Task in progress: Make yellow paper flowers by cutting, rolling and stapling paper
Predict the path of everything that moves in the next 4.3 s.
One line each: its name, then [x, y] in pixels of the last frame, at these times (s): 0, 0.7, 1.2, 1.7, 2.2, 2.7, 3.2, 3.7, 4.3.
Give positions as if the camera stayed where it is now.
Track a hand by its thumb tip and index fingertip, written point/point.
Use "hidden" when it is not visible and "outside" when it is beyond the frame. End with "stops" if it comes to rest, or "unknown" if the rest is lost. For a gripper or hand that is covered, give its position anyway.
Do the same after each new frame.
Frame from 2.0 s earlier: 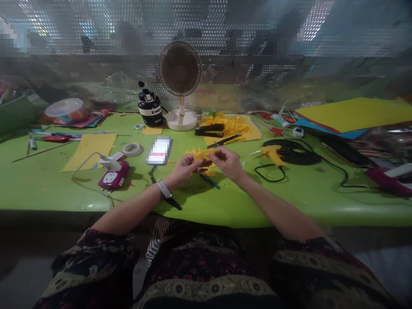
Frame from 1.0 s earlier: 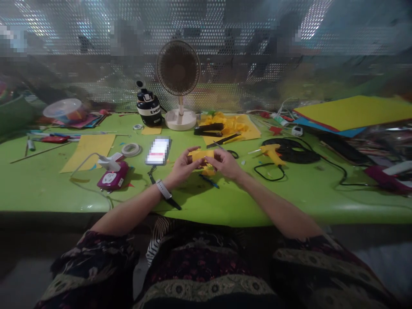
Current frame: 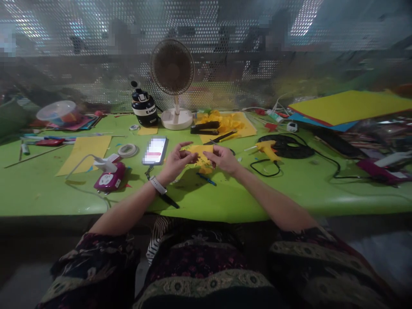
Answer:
left hand: [197, 155]/[192, 145] [197, 155]/[191, 142] [189, 144]/[188, 143] [194, 152]/[191, 155] [198, 155]/[192, 158] [200, 160]/[202, 159] stops
right hand: [201, 154]/[207, 158] [201, 159]/[207, 162] [200, 158]/[204, 162] [207, 160]/[201, 146] [203, 161]/[198, 159] [201, 157]/[204, 158] [202, 156]/[207, 159] [202, 156]/[207, 159] [202, 155]/[202, 153]

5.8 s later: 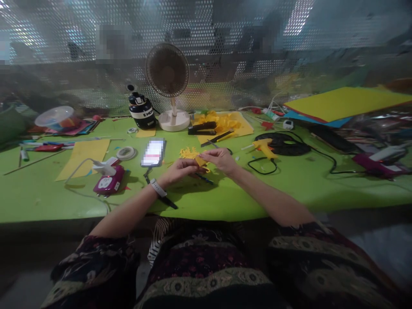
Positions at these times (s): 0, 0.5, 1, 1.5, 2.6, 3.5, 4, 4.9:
folded yellow paper piece: [200, 160] [197, 159] [196, 158] [190, 155] [187, 150] stops
black scissors: [223, 150] [223, 150] [223, 150] hidden [213, 143] [205, 160] stops
left hand: [201, 168]/[204, 170] [202, 164]/[202, 169] [199, 159]/[196, 165] [194, 153]/[192, 158] [191, 152]/[184, 152] [190, 150]/[183, 150] [189, 150]/[188, 153] [189, 150]/[188, 153]
right hand: [198, 157]/[199, 159] [197, 157]/[197, 161] [198, 157]/[203, 163] [207, 154]/[210, 156] [215, 154]/[220, 151] [199, 166]/[207, 162] stops

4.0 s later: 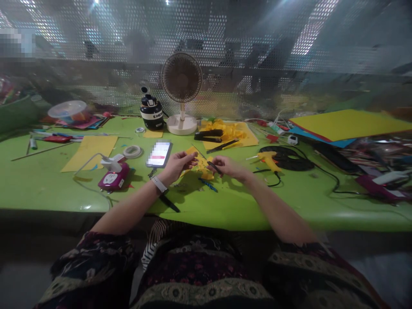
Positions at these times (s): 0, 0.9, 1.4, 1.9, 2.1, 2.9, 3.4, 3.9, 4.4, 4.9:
black scissors: [212, 166] [212, 165] [212, 165] [213, 164] [212, 164] [212, 164] [212, 165] [213, 164] [216, 155] [222, 153]
right hand: [205, 170]/[212, 168] [205, 171]/[212, 168] [206, 169]/[214, 169] [207, 169]/[214, 169] [207, 168]/[213, 168] [207, 168]/[214, 168] [205, 168]/[213, 169] [205, 167]/[214, 169] [212, 160]/[221, 163] [221, 158]/[227, 160]

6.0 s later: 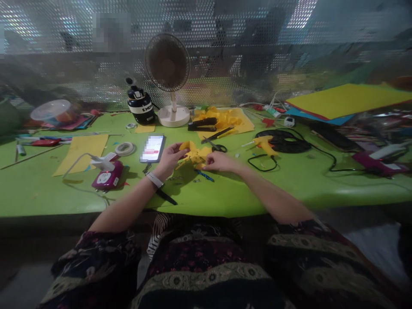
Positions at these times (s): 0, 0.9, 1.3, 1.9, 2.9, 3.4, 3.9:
folded yellow paper piece: [185, 148] [197, 152] [197, 152] [197, 151] [198, 154] stops
left hand: [190, 150]/[186, 145] [197, 156]/[195, 151] [198, 156]/[196, 152] [197, 153]/[194, 151] [197, 154]/[195, 156] stops
right hand: [203, 169]/[209, 167] [198, 154]/[207, 155] [199, 155]/[206, 156] [197, 156]/[206, 150] [197, 154]/[205, 158] stops

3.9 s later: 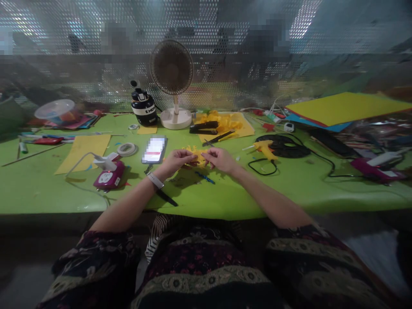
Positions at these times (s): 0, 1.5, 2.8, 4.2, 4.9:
folded yellow paper piece: [200, 157] [200, 157] [200, 157] [195, 164] [185, 186]
left hand: [198, 157]/[195, 159] [198, 157]/[195, 159] [197, 159]/[194, 160] [187, 147]/[185, 147] [197, 128]/[198, 119]
right hand: [199, 155]/[206, 160] [198, 153]/[206, 160] [201, 156]/[205, 160] [197, 162]/[202, 165] [187, 182]/[193, 183]

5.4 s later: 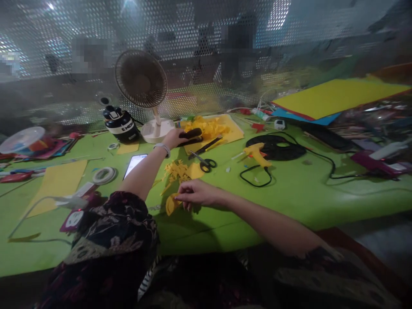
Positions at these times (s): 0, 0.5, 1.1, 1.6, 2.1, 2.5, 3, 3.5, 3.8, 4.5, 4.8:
folded yellow paper piece: [171, 203] [181, 194] [190, 175] [190, 177] [189, 178] [189, 177] [186, 186] stops
black stapler: [189, 136] [158, 145] [159, 191] [163, 194] [164, 194] [165, 195] [167, 192] [169, 194] [165, 194] stops
left hand: [188, 141]/[186, 137] [156, 152]/[152, 145] [155, 198]/[154, 190] [159, 200]/[157, 193] [160, 201]/[158, 193] [161, 202]/[160, 194] [164, 200]/[162, 192] [164, 203]/[164, 194] [181, 217]/[179, 202] stops
right hand: [174, 198]/[181, 200] [183, 191]/[189, 192] [189, 180]/[192, 181] [191, 181]/[194, 182] [191, 182]/[194, 183] [191, 180]/[194, 180] [187, 187]/[189, 187] stops

